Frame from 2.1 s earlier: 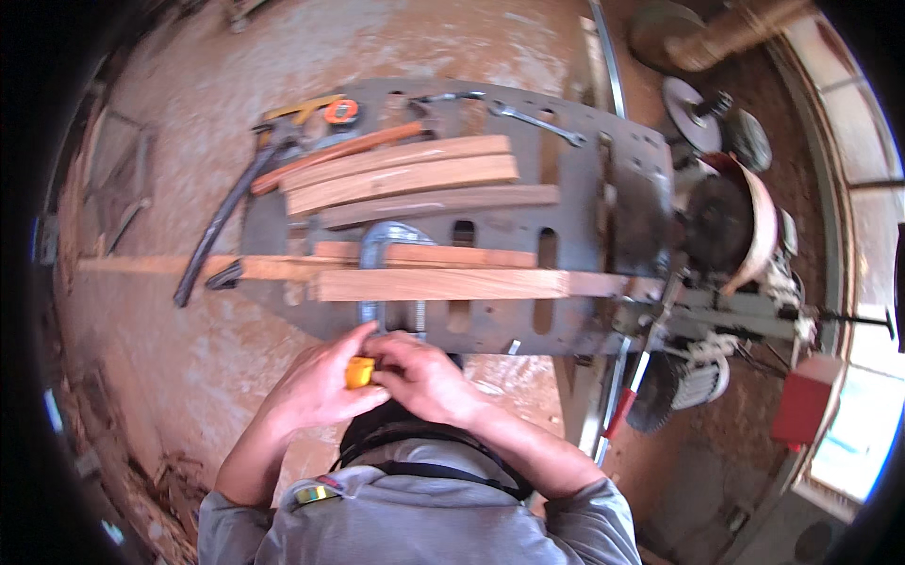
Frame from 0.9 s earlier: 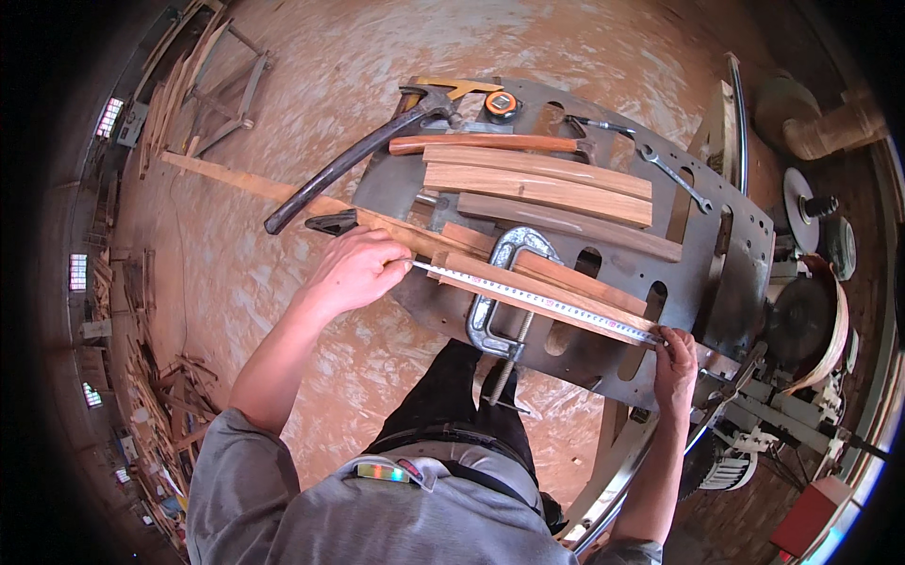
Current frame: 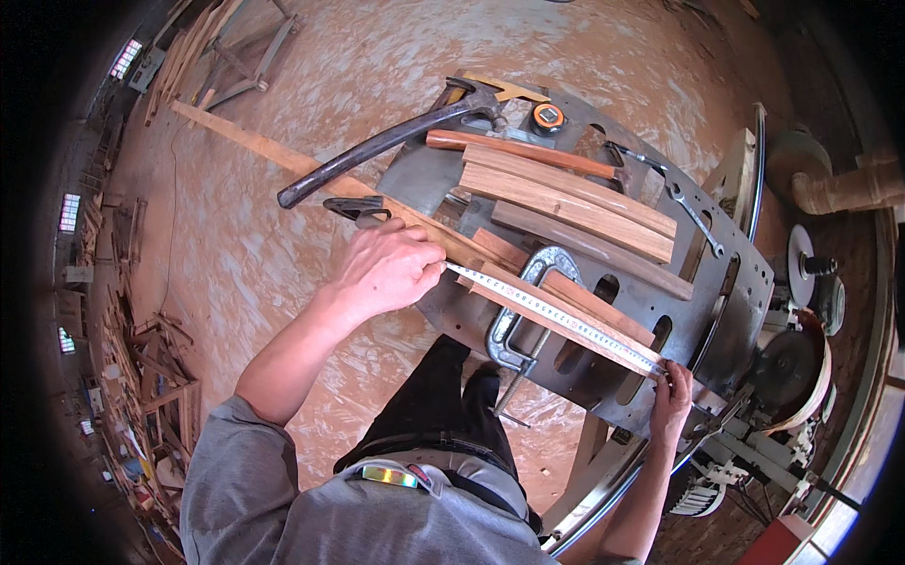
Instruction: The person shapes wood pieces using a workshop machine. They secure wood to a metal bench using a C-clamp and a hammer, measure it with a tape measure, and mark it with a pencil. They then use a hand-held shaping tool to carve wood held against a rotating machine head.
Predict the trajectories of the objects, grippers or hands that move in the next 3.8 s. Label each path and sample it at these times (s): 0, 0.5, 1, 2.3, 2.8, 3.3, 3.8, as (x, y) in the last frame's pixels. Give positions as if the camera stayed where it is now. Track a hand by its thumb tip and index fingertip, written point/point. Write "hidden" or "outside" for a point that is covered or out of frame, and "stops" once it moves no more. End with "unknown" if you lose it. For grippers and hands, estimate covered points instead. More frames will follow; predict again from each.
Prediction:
yellow tape measure: (546, 309) (542, 311) (546, 308) (456, 276) stops
light wood piece with tenon ends: (561, 314) (561, 314) (561, 314) (576, 303) (644, 179) (680, 134) (683, 138)
left hand: (436, 267)/(432, 259) (429, 270)/(426, 263) (430, 268)/(428, 263) (449, 264)/(438, 222) (581, 170)/(590, 126) (642, 109)/(652, 91) (635, 114)/(645, 97)
right hand: (662, 379)/(668, 364) (658, 380)/(663, 364) (663, 380)/(664, 368) (602, 319)/(610, 286) (655, 304)/(681, 274) (603, 415)/(613, 408) (611, 392)/(618, 386)

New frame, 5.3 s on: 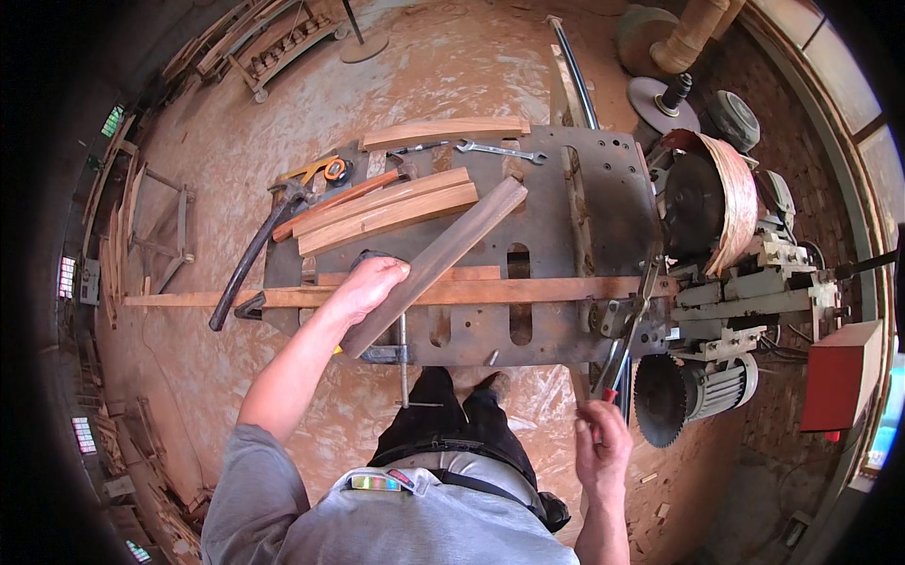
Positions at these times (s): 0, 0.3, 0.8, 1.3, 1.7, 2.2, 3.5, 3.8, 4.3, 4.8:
dark brown wood piece: (434, 266) (447, 259) (445, 238) (443, 245) (455, 246) (482, 235) (467, 244) (466, 247) (463, 249) (438, 241)
left hand: (407, 270)/(411, 278) (430, 267)/(438, 257) (425, 232)/(459, 239) (426, 229)/(460, 244) (436, 239)/(470, 248) (480, 253)/(491, 247) (455, 257)/(474, 253) (454, 260)/(471, 259) (472, 266)/(472, 258) (420, 224)/(459, 234)
right hand: (581, 422)/(584, 410) (636, 406)/(645, 391) (605, 377)/(629, 356) (597, 386)/(605, 373) (591, 396)/(616, 364) (448, 389)/(494, 335) (494, 373)/(481, 379) (490, 375)/(479, 384) (471, 384)/(490, 377) (558, 395)/(556, 391)

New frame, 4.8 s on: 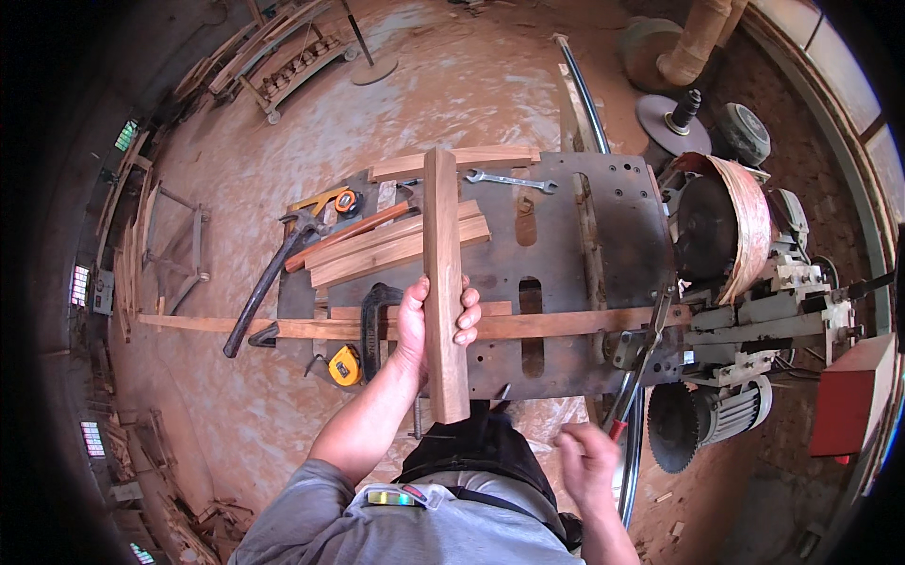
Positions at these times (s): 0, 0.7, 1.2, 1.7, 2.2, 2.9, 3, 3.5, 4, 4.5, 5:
dark brown wood piece: (444, 282) (452, 282) (478, 291) (543, 283) (584, 298) (599, 328) (605, 326) (605, 307) (624, 296) (632, 278) (630, 280)
toggle clamp with red handle: (614, 432) (611, 439) (619, 441) (631, 452) (655, 456) (633, 478) (633, 479) (620, 437) (616, 431) (619, 416) (622, 414)
left hand: (423, 274)/(463, 283) (420, 274)/(474, 291) (464, 258)/(497, 282) (507, 319)/(497, 280) (577, 315)/(581, 284) (609, 323)/(601, 316) (609, 323)/(602, 316) (607, 307)/(601, 294) (591, 336)/(593, 285) (593, 314)/(598, 267) (589, 316)/(596, 269)
right hand: (563, 436)/(561, 432) (611, 416)/(610, 413) (611, 419)/(614, 421) (625, 427)/(624, 429) (643, 435)/(641, 444) (630, 461)/(628, 456) (629, 463)/(641, 449) (608, 428)/(627, 418) (605, 414)/(609, 408) (612, 417)/(612, 408) (621, 409)/(614, 404)

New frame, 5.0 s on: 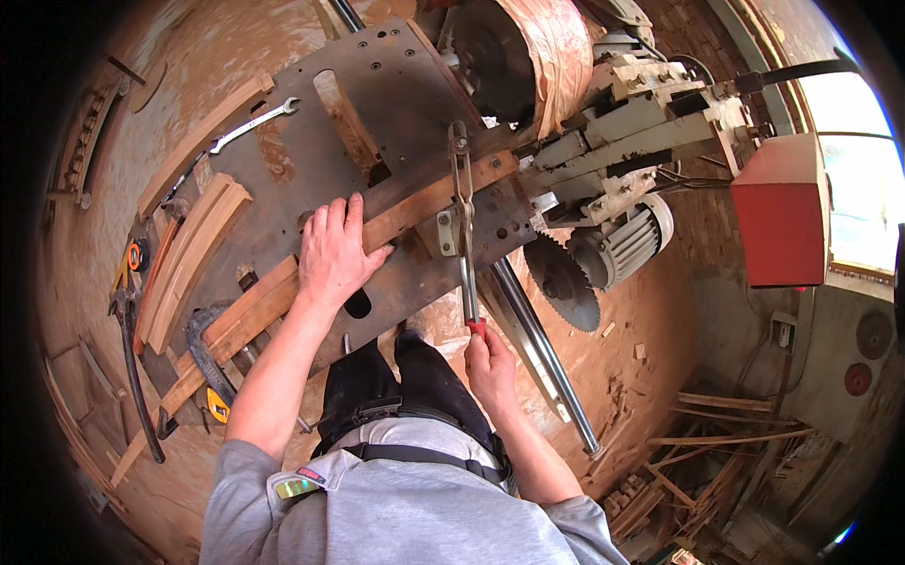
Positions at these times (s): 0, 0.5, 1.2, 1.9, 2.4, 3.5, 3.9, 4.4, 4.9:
dark brown wood piece: (406, 181) (404, 182) (401, 182) (410, 177) (409, 173) (419, 168) (413, 173) (401, 160) (398, 183)
toggle clamp with red handle: (478, 335) (481, 335) (483, 353) (487, 343) (483, 337) (495, 319) (487, 319) (481, 307) (476, 303)
right hand: (473, 331)/(465, 325) (479, 329)/(468, 334) (538, 349)/(506, 331) (540, 341)/(517, 322) (571, 394)/(559, 351) (553, 367)/(561, 320) (556, 358)/(565, 312) (529, 308)/(528, 280) (462, 300)/(470, 299)

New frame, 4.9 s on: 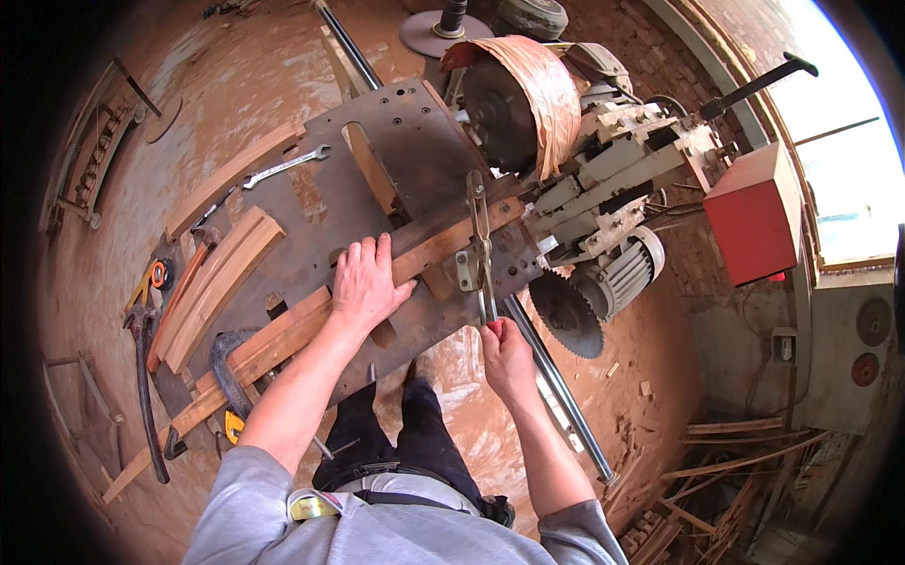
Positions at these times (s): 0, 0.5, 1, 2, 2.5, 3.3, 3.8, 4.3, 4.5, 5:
dark brown wood piece: (427, 226) (424, 229) (417, 247) (427, 195) (400, 165) (363, 110) (346, 74) (325, 59) (322, 48) (314, 34)
toggle clamp with red handle: (495, 332) (487, 333) (509, 352) (474, 311) (456, 274) (412, 202) (375, 148) (357, 120) (353, 107) (328, 60)
sliding metal machine table: (345, 229) (345, 229) (345, 229) (353, 201) (324, 167) (299, 110) (293, 74) (277, 59) (275, 50) (260, 31)
left hand: (406, 285)/(383, 237) (404, 290)/(379, 242) (421, 286)/(406, 238) (405, 257)/(380, 208) (382, 224)/(359, 176) (347, 157)/(330, 116) (324, 113)/(311, 79) (311, 92)/(300, 64) (306, 79)/(297, 54) (307, 37)/(302, 42)
right hand: (485, 327)/(490, 328) (474, 324)/(486, 331) (486, 344)/(494, 354) (462, 302)/(470, 300) (437, 263)/(445, 269) (389, 185)/(399, 201) (355, 128)/(364, 138) (338, 103)/(346, 114) (332, 93)/(341, 103) (315, 36)/(318, 47)

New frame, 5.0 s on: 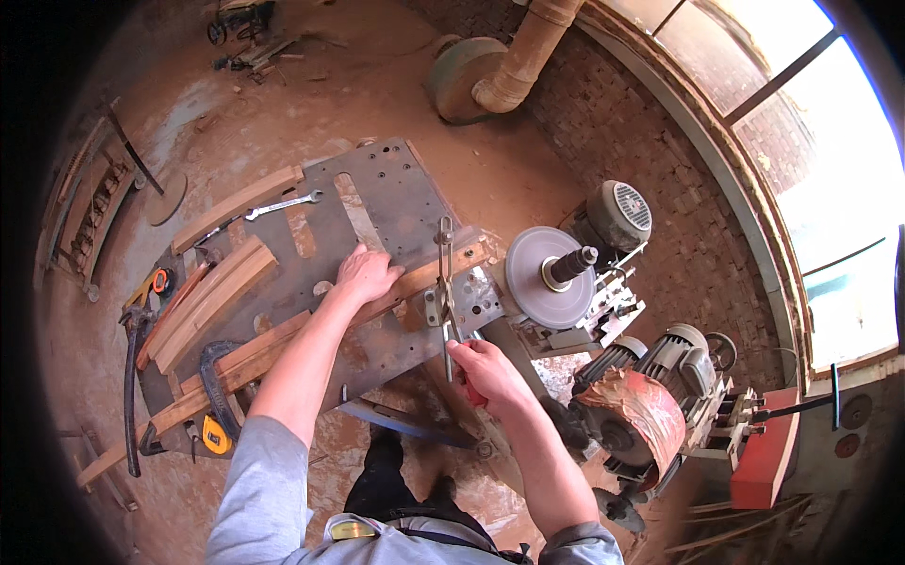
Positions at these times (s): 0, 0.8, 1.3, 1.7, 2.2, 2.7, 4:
dark brown wood piece: (406, 260) (280, 365) (316, 460) (404, 527) (493, 553) (551, 546) (568, 539)
toggle clamp with red handle: (471, 381) (457, 420) (507, 486) (563, 546) outside outside outside
sliding metal machine table: (331, 266) (260, 346) (329, 427) (416, 513) (489, 562) outside (514, 553)
left hand: (400, 272)/(386, 264) (277, 367)/(281, 362) (318, 473)/(333, 477) (384, 564)/(359, 546) outside/(456, 564) (562, 552)/(548, 541) (555, 564)/(551, 549)
right hand: (449, 342)/(456, 360) (444, 384)/(449, 402) (497, 454)/(499, 470) (557, 528)/(558, 536) (592, 563)/outside outside outside

